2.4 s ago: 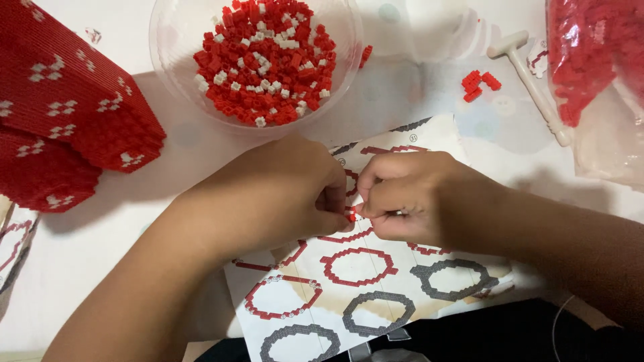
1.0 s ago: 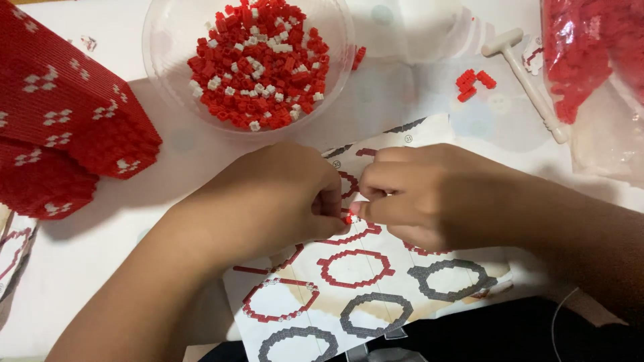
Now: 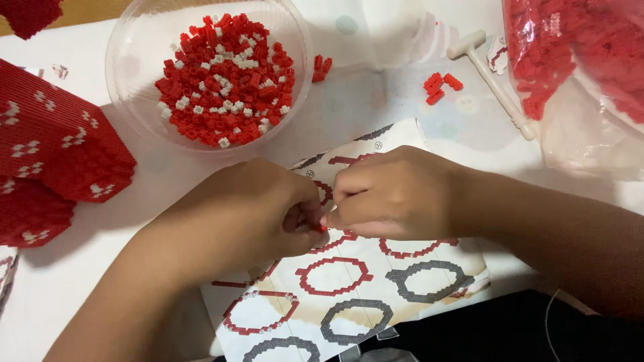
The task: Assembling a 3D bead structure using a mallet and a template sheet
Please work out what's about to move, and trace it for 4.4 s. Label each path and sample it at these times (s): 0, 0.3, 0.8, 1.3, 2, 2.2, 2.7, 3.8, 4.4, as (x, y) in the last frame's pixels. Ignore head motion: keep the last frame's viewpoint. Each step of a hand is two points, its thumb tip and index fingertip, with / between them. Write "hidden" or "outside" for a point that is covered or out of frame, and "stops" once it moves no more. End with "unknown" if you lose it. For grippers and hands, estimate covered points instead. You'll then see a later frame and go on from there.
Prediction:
red and white brick strip: (321, 227) (328, 221) (338, 179) (337, 171) (333, 216) (327, 231) (338, 232) (327, 226) (337, 219)
left hand: (317, 240)/(287, 241) (320, 239)/(295, 241) (364, 192)/(366, 195) (361, 185)/(373, 184) (346, 233)/(345, 244) (336, 227)/(327, 234) (328, 230)/(294, 204) (326, 239)/(313, 234) (319, 218)/(310, 225)
right hand: (342, 221)/(337, 224) (341, 218)/(335, 213) (382, 178)/(396, 162) (387, 180)/(389, 185) (423, 60)/(424, 92) (417, 56)/(422, 90) (428, 40)/(435, 68) (349, 126)/(320, 61) (361, 103)/(337, 79)

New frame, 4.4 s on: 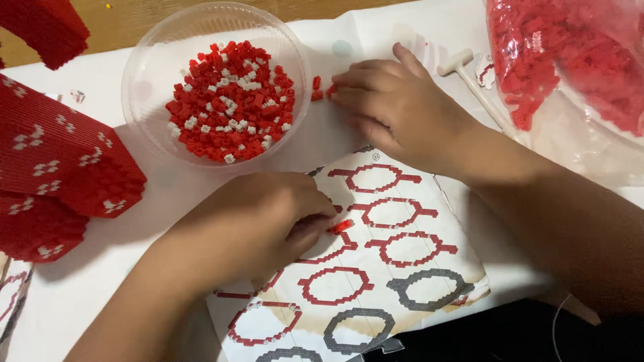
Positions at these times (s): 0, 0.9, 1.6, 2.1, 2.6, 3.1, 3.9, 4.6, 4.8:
red and white brick strip: (335, 228) (336, 219) (321, 229) (322, 230) (319, 226) (315, 227) (312, 231) stops
small red brick: (331, 92) hidden (352, 153) (355, 170) (357, 152) (349, 175) (337, 210) stops
small red brick: (317, 96) (317, 96) (317, 96) (317, 96) (317, 96) (317, 96) (333, 111) (353, 180) (355, 190)
left hand: (318, 227)/(309, 234) (313, 232)/(344, 219) (320, 239)/(311, 232) (328, 240)/(304, 236) (319, 231)/(297, 233) (317, 238)/(303, 233) (319, 244)/(301, 234) (317, 244)/(309, 235) (317, 243)/(308, 235)
right hand: (356, 119)/(332, 98) (359, 125)/(339, 109) (354, 157)/(351, 153) (361, 171)/(357, 170) (366, 156)/(361, 154) (354, 175)/(348, 169) (359, 118)/(333, 111) (357, 187)/(360, 179) (361, 198)/(360, 194)

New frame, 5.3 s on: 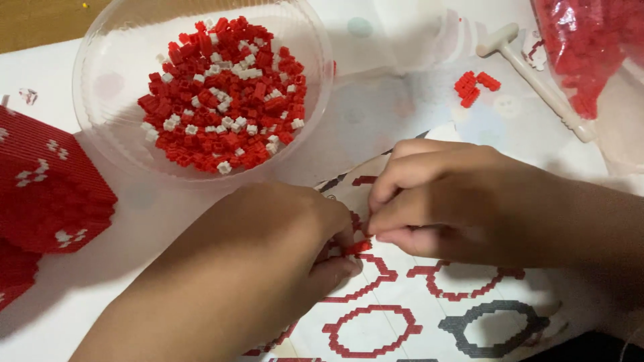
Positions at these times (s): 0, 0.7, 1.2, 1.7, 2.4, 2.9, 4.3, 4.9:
red and white brick strip: (352, 249) (353, 248) (352, 247) (353, 246) (352, 243) (352, 242) (340, 256) (342, 259)
small red brick: (396, 208) (412, 220) (412, 220) (412, 220) hidden hidden (432, 212) (414, 163)
left hand: (353, 269)/(336, 270) (345, 273)/(313, 280) (342, 269)/(311, 281) (345, 271)/(306, 278) (342, 267)/(313, 273) (342, 264)/(320, 278) (357, 275)/(319, 269) (348, 295)/(323, 275)
right hand: (383, 237)/(372, 232) (376, 233)/(368, 233) (378, 229)/(369, 237) (380, 231)/(389, 241) (383, 238)/(394, 241) (397, 225)/(366, 234) (458, 240)/(453, 213) (429, 170)/(418, 163)

